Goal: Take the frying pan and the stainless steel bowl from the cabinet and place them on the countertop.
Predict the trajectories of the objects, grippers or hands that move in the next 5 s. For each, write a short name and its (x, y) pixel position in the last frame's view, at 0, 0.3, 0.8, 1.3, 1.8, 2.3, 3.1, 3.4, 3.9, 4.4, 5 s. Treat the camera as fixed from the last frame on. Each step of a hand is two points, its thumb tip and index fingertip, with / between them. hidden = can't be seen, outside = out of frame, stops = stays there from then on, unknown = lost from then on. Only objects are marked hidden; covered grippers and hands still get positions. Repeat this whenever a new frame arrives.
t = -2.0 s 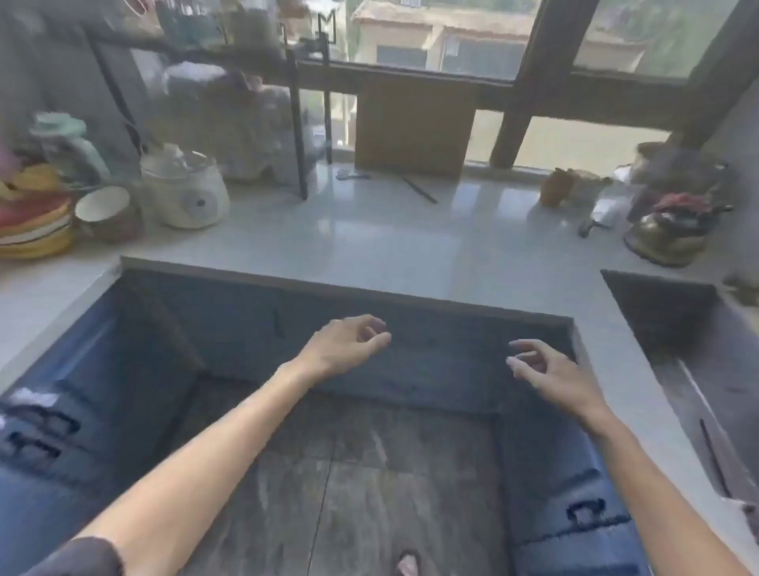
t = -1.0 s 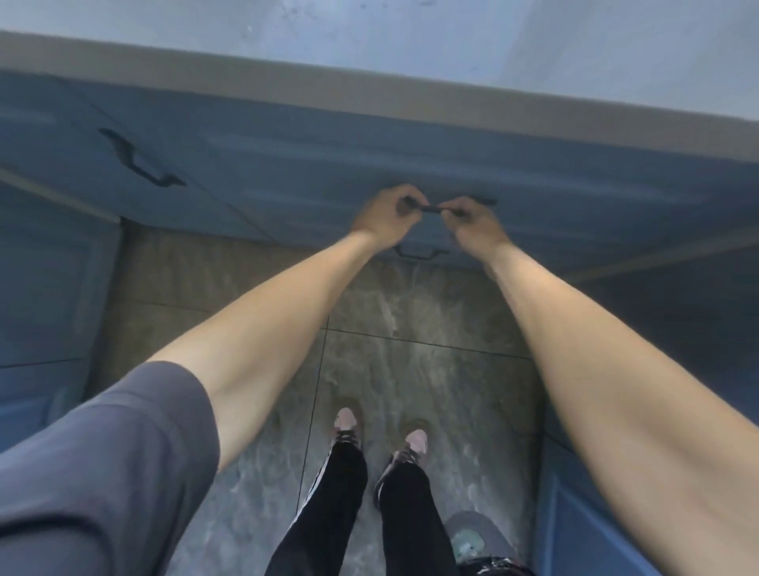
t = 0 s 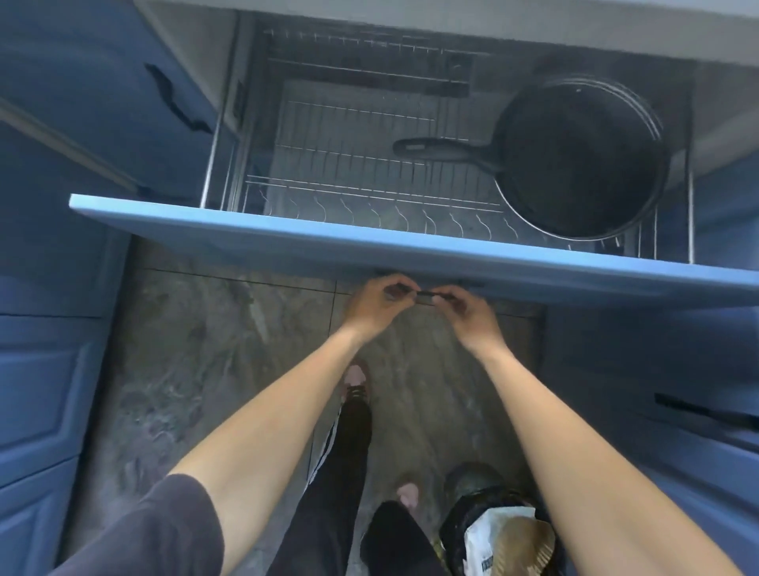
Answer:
blue drawer with wire rack: (421, 208) (424, 288) (413, 310) (418, 280) stops
black frying pan: (575, 160) (575, 160) (575, 160) (575, 160) (575, 160) (505, 244) (506, 271) (516, 232) outside outside outside
left hand: (415, 295)/(419, 293) (407, 339)/(413, 338) (403, 375)/(409, 376) outside (482, 251)/(505, 236) (457, 242)/(469, 225) (396, 242)/(429, 210) (339, 89)/(371, 10) outside outside (513, 178)/(519, 156)
right hand: (433, 300)/(428, 295) (430, 343)/(426, 330) (429, 378)/(425, 360) outside outside (641, 256)/(632, 244) (697, 267)/(689, 240) outside outside outside (677, 266)/(674, 248)

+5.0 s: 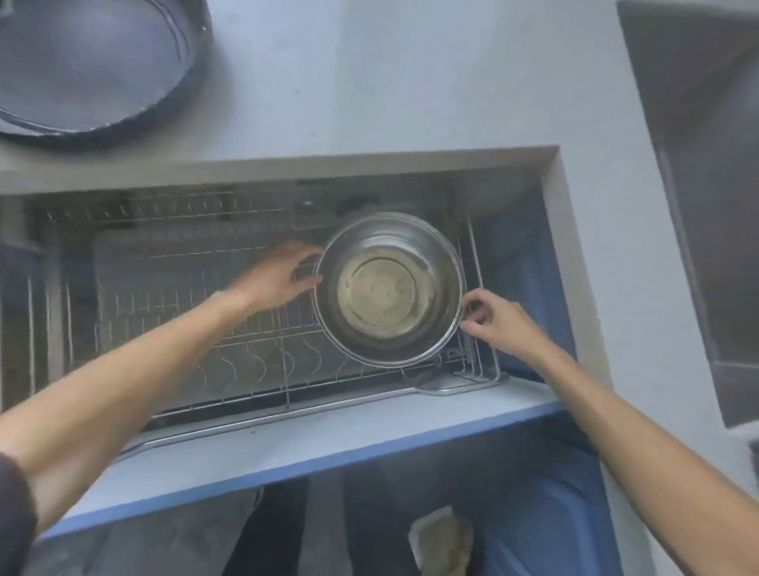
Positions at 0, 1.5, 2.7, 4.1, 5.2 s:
blue drawer with wire rack: (279, 362) (279, 362) (279, 362) (258, 364) (265, 251)
stainless steel bowl with black handles: (388, 290) (379, 308) (423, 68) stops
left hand: (321, 278)/(326, 251) (192, 280)/(230, 232) (152, 248)/(167, 209) (266, 454)/(269, 447) (254, 295)/(252, 292)
right hand: (461, 325)/(457, 310) (520, 313)/(491, 274) unknown

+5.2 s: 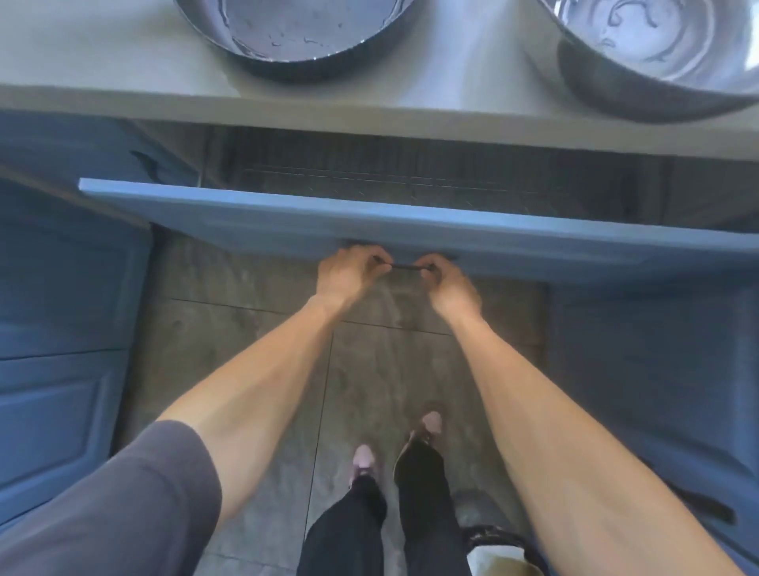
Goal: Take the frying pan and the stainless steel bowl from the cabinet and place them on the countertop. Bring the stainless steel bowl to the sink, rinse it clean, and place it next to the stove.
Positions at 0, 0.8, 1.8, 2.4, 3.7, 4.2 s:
stainless steel bowl with black handles: (652, 50) (652, 50) (630, 22) outside outside outside
left hand: (391, 260)/(388, 258) (397, 210)/(387, 214) outside outside outside outside
right hand: (426, 268)/(417, 265) (438, 201)/(439, 205) outside outside outside outside

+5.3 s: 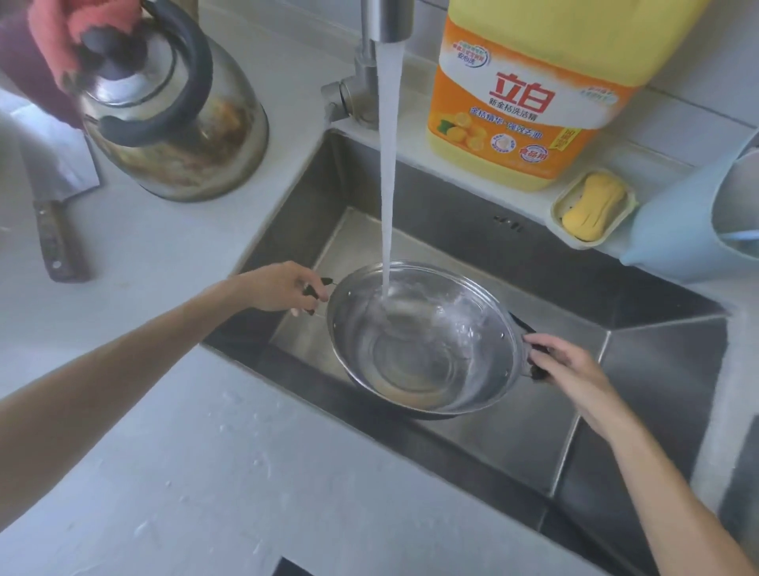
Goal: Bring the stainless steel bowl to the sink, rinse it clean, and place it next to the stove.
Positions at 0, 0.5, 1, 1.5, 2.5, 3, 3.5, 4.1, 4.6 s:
stainless steel bowl with black handles: (425, 340) (420, 320) (419, 351) (412, 328) (416, 327) (438, 328) (411, 313) (444, 306) (414, 315)
left hand: (316, 304)/(328, 303) (308, 293)/(320, 289) (304, 325)/(311, 318) (297, 284)/(315, 273) (295, 292)/(314, 288) (316, 327)/(317, 324) (296, 264)/(300, 260) (327, 321)/(330, 325) (303, 273)/(312, 269)
right hand: (530, 357)/(519, 342) (516, 362)/(520, 353) (531, 357)/(522, 341) (519, 376)/(513, 358) (528, 365)/(522, 347) (563, 331)/(558, 310) (519, 365)/(515, 348) (570, 314)/(565, 290) (509, 381)/(516, 356)

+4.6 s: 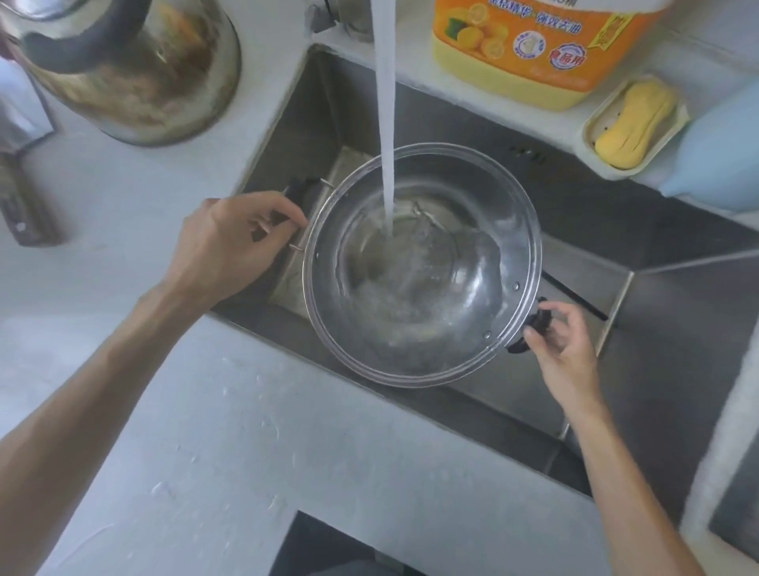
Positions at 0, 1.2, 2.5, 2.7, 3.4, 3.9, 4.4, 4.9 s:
stainless steel bowl with black handles: (422, 265) (451, 253) (424, 237) (437, 235) (393, 260) (428, 213) (380, 236) (429, 212)
left hand: (295, 223)/(304, 218) (307, 254)/(332, 224) (300, 233)/(315, 222) (308, 230)/(323, 222) (267, 192)/(283, 173) (302, 236)/(307, 231) (253, 154)/(267, 153) (309, 246)/(317, 235)
right hand: (526, 332)/(534, 305) (588, 291)/(594, 290) (560, 225)/(543, 217) (571, 248)/(567, 234) (500, 289)/(488, 289) (581, 196)/(580, 176) (481, 273)/(474, 270) (588, 175)/(578, 159)

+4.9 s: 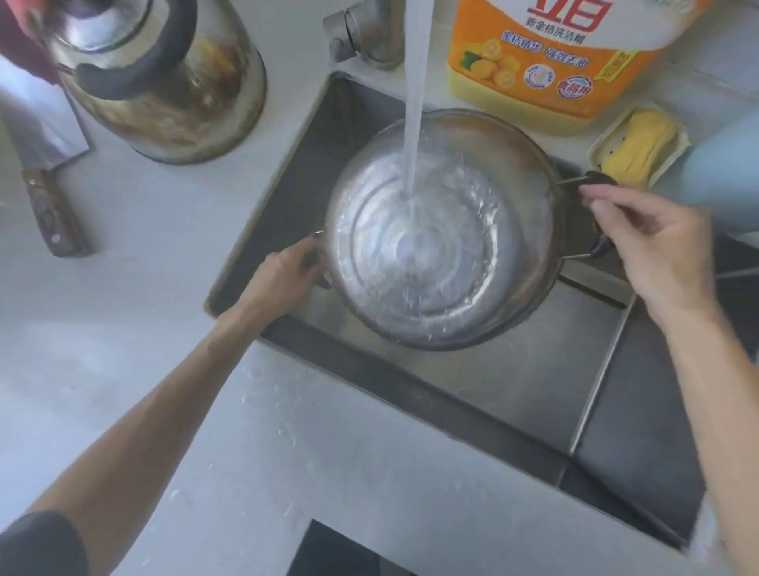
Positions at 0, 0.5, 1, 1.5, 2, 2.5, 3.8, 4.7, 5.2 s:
stainless steel bowl with black handles: (444, 229) (408, 251) (441, 250) (425, 234) (424, 251) (456, 280) (439, 293) stops
left hand: (326, 260)/(333, 249) (287, 196)/(311, 183) (317, 271)/(328, 273) (288, 218)/(302, 215) (300, 222)/(290, 170) (327, 247)/(327, 230) (349, 251)/(352, 234) (358, 51)/(365, 46) (347, 274)/(359, 265)
right hand: (596, 197)/(587, 182) (506, 295)/(501, 289) (573, 216)/(566, 201) (538, 282)/(544, 279) (528, 275)/(537, 261) (570, 292)/(574, 274) (521, 332)/(536, 305) (524, 325)/(528, 301) (530, 316)/(528, 299)

